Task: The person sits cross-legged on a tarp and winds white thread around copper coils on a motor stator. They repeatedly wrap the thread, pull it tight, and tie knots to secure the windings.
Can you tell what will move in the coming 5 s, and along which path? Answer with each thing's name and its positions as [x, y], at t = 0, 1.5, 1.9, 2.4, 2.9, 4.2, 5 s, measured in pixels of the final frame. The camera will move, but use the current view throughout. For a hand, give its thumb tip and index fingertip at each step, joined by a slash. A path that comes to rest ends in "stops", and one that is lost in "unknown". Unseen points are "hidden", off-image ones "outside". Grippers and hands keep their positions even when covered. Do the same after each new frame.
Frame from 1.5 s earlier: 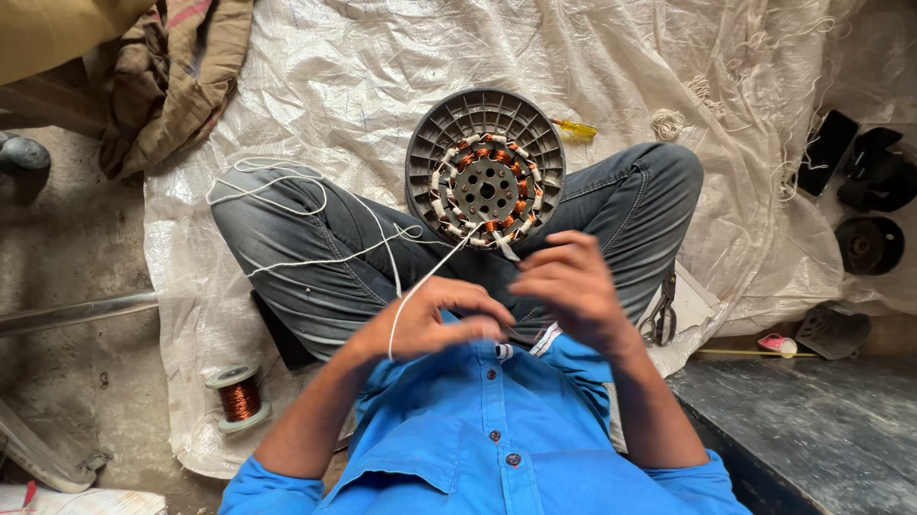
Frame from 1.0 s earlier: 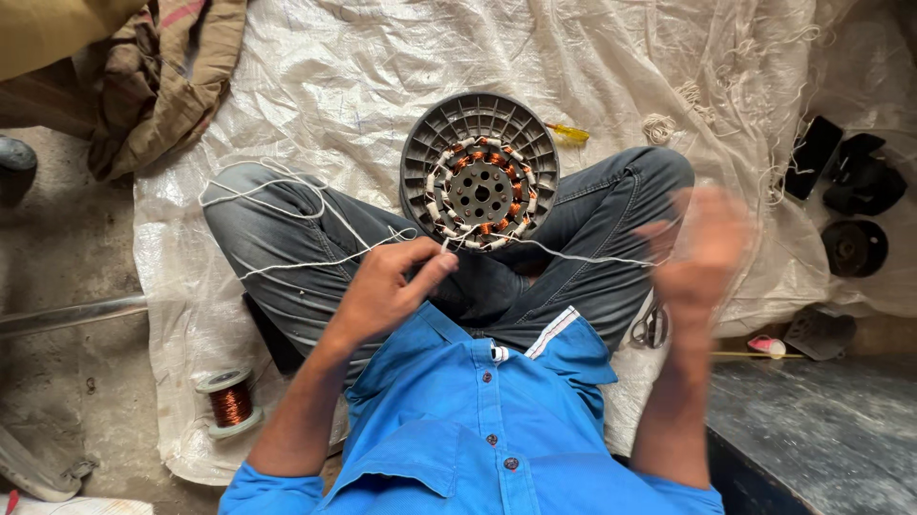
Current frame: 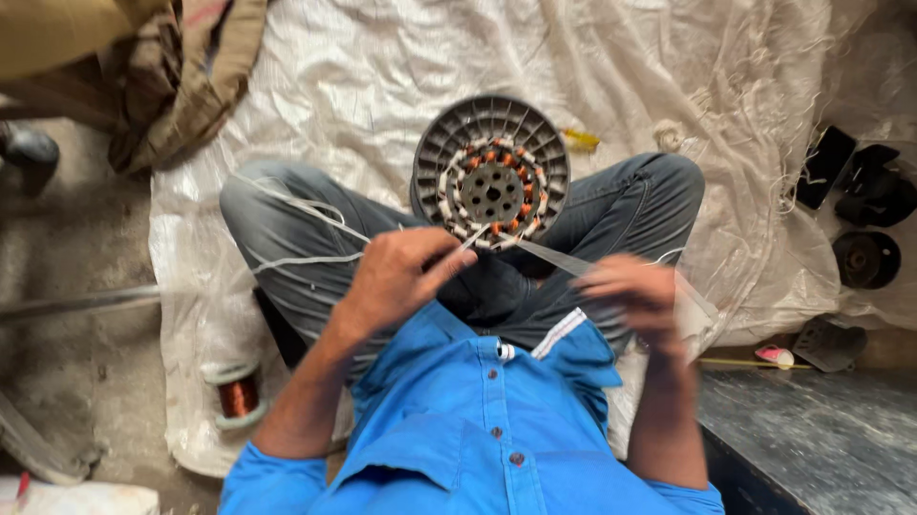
white thread: [523, 246] [638, 242] [525, 271] [605, 257] [557, 243] [589, 252] [601, 238]
left hand: [469, 257]/[455, 252] [442, 256]/[439, 263] [460, 267]/[457, 270] [456, 264]/[452, 267] [471, 273]/[464, 274] [484, 262]/[490, 246] [521, 225]/[524, 209]
right hand: [616, 285]/[603, 274] [853, 252]/[854, 242] [556, 298]/[555, 283] [730, 271]/[757, 254] [559, 270]/[566, 244] [628, 256]/[641, 242] [499, 244]/[506, 236]

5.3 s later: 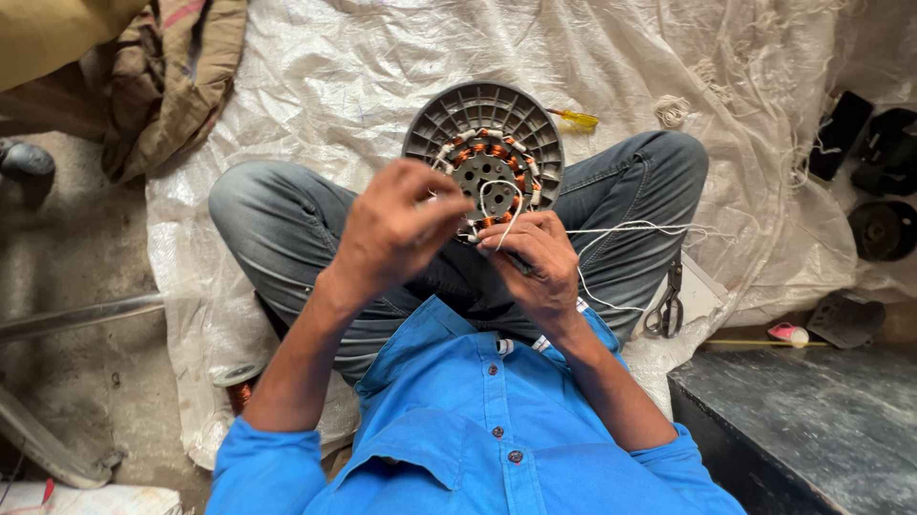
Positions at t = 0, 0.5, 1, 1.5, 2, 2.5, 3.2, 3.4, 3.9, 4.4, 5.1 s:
white thread: [580, 233] [578, 231] [585, 233] [583, 231] [581, 230] [541, 257] [573, 254] [560, 267] [552, 243] [592, 232] [559, 277]
left hand: [461, 218]/[467, 198] [462, 243]/[467, 221] [463, 239]/[462, 224] [463, 237]/[462, 224] [469, 250]/[468, 218] [470, 250]/[466, 218] [466, 251]/[460, 218] [465, 252]/[459, 221] [455, 247]/[457, 222] [464, 251]/[459, 227] [463, 316]/[457, 306]
right hand: [484, 248]/[487, 241] [477, 253]/[482, 245] [476, 218]/[482, 212] [473, 219]/[477, 210] [478, 208]/[489, 185] [552, 269]/[556, 247] [489, 269]/[504, 263] [473, 296]/[474, 287] [440, 285]/[456, 280] [456, 199]/[456, 192] [562, 320]/[564, 312]

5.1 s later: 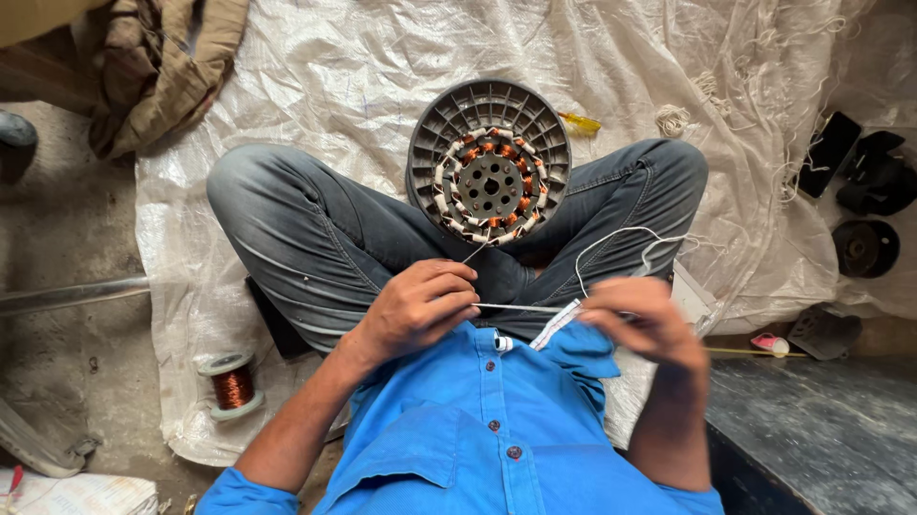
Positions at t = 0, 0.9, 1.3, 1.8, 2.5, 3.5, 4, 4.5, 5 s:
white thread: [576, 279] [582, 272] [455, 216] [426, 235] [399, 212] [337, 210] [337, 217] [321, 208] [321, 208]
thin copper wire needle: hidden hidden hidden hidden hidden hidden hidden [525, 284] [552, 246]
left hand: [479, 313]/[474, 302] [462, 335]/[474, 301] [241, 186]/[241, 181] [288, 222]/[296, 227] [273, 194]/[293, 207] [480, 319]/[480, 270] [294, 215]/[281, 200] [474, 288]/[478, 264] [415, 271]/[418, 253]
right hand: [575, 321]/[577, 314] [481, 325]/[488, 311] [626, 229]/[635, 225] [563, 268]/[569, 258] [582, 255]/[589, 247] [514, 305]/[524, 292] [587, 256]/[595, 248] [528, 292]/[527, 278] [590, 245]/[593, 226]

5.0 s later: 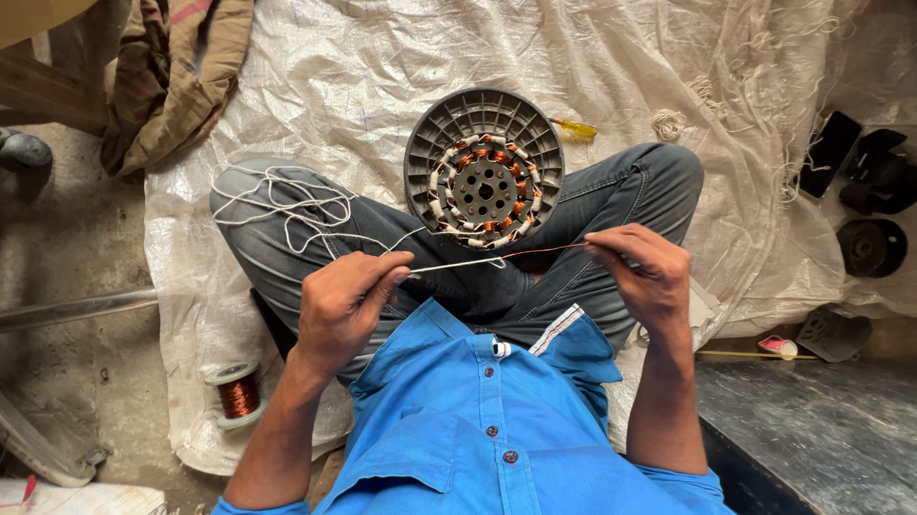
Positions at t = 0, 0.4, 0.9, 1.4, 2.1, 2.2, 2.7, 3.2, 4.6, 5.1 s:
thin copper wire needle: [549, 249] [531, 307] [532, 329] [496, 270] hidden hidden hidden hidden hidden hidden
left hand: [411, 278]/[413, 260] [476, 294]/[478, 252] [498, 305]/[502, 281] [485, 276]/[492, 258] [482, 248]/[474, 236] [478, 245]/[469, 235] [468, 238]/[460, 224] [474, 240]/[463, 226] [482, 249]/[478, 230] [492, 253]/[487, 241]
right hand: [587, 247]/[588, 228] [551, 285]/[545, 273] [521, 292]/[516, 285] [510, 288]/[502, 258] [552, 222]/[555, 218] [554, 206]/[557, 204] [545, 211]/[551, 209] [542, 204]/[547, 204] [505, 181]/[509, 173] [486, 270]/[484, 247]

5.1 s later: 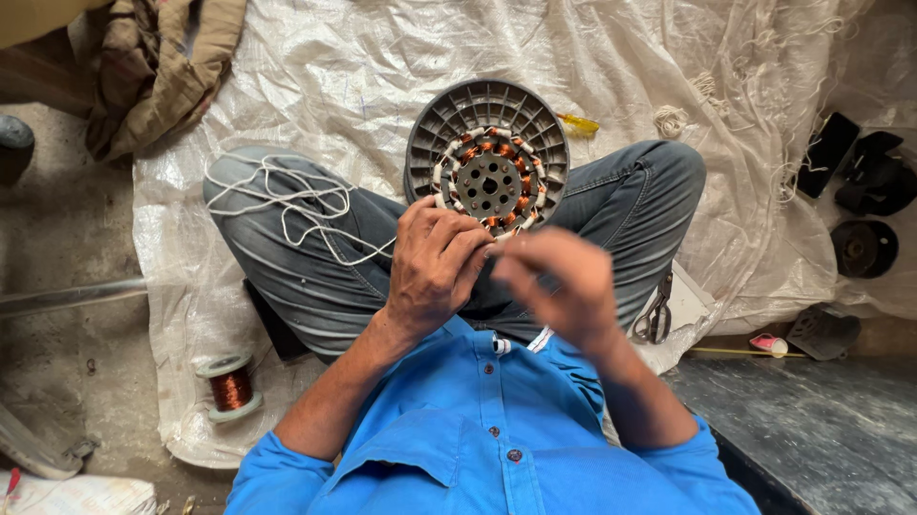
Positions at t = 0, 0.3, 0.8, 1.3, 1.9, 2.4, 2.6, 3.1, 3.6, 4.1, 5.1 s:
white thread: [307, 209] [327, 235] [331, 243] [354, 232] [391, 243] [420, 228] [479, 239] [518, 230] [628, 240] [595, 235] [538, 238]
left hand: [494, 249]/[489, 237] [508, 311]/[510, 294] [464, 264]/[490, 266] [480, 257]/[491, 254] [481, 260]/[486, 252] [475, 256]/[476, 253] [475, 258]/[477, 252] [473, 254]/[476, 251] [467, 255]/[471, 256] [452, 256]/[453, 256] [461, 237]/[475, 229]
right hand: [488, 266]/[488, 243] [455, 361]/[447, 334] [713, 281]/[661, 260] [539, 280]/[548, 252] [543, 276]/[554, 246] [615, 231]/[635, 199] [574, 273]/[558, 257] [556, 265]/[579, 217] [801, 223]/[824, 208] [752, 246]/[736, 252] [551, 249]/[556, 233]

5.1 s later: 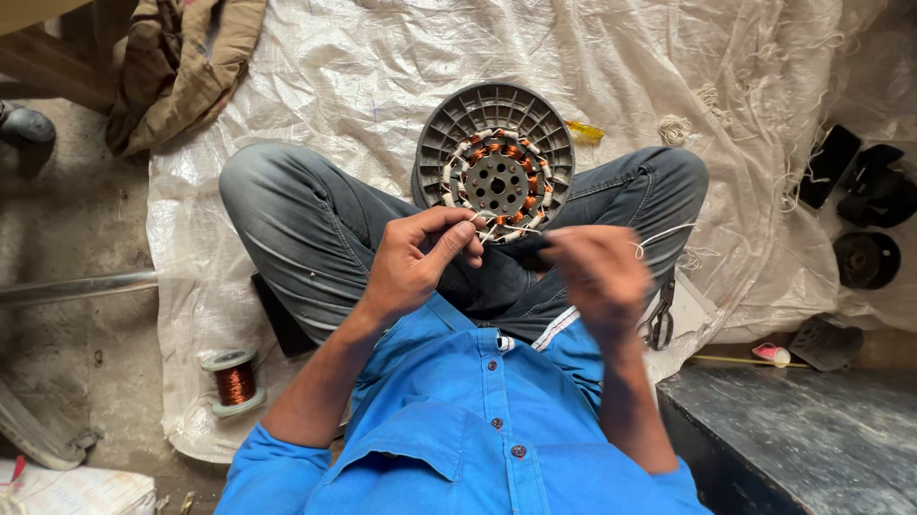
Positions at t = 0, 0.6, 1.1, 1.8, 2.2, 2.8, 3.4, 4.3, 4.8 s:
white thread: [542, 233] [588, 239] [580, 236] [488, 187] [504, 189] [514, 287] [583, 224] [577, 249] [580, 263]
left hand: [466, 231]/[480, 225] [470, 218]/[471, 178] [483, 244]/[485, 218] [481, 243]/[474, 218] [486, 251]/[494, 212] [485, 249]/[491, 210] [488, 250]/[494, 213] [484, 249]/[494, 214] [480, 252]/[494, 219]
right hand: [553, 246]/[559, 229] [506, 239]/[509, 230] [501, 246]/[494, 237] [492, 200]/[495, 191] [508, 181]/[518, 163] [556, 374]/[556, 361] [541, 248]/[568, 230] [482, 307]/[479, 304] [461, 322]/[464, 311]

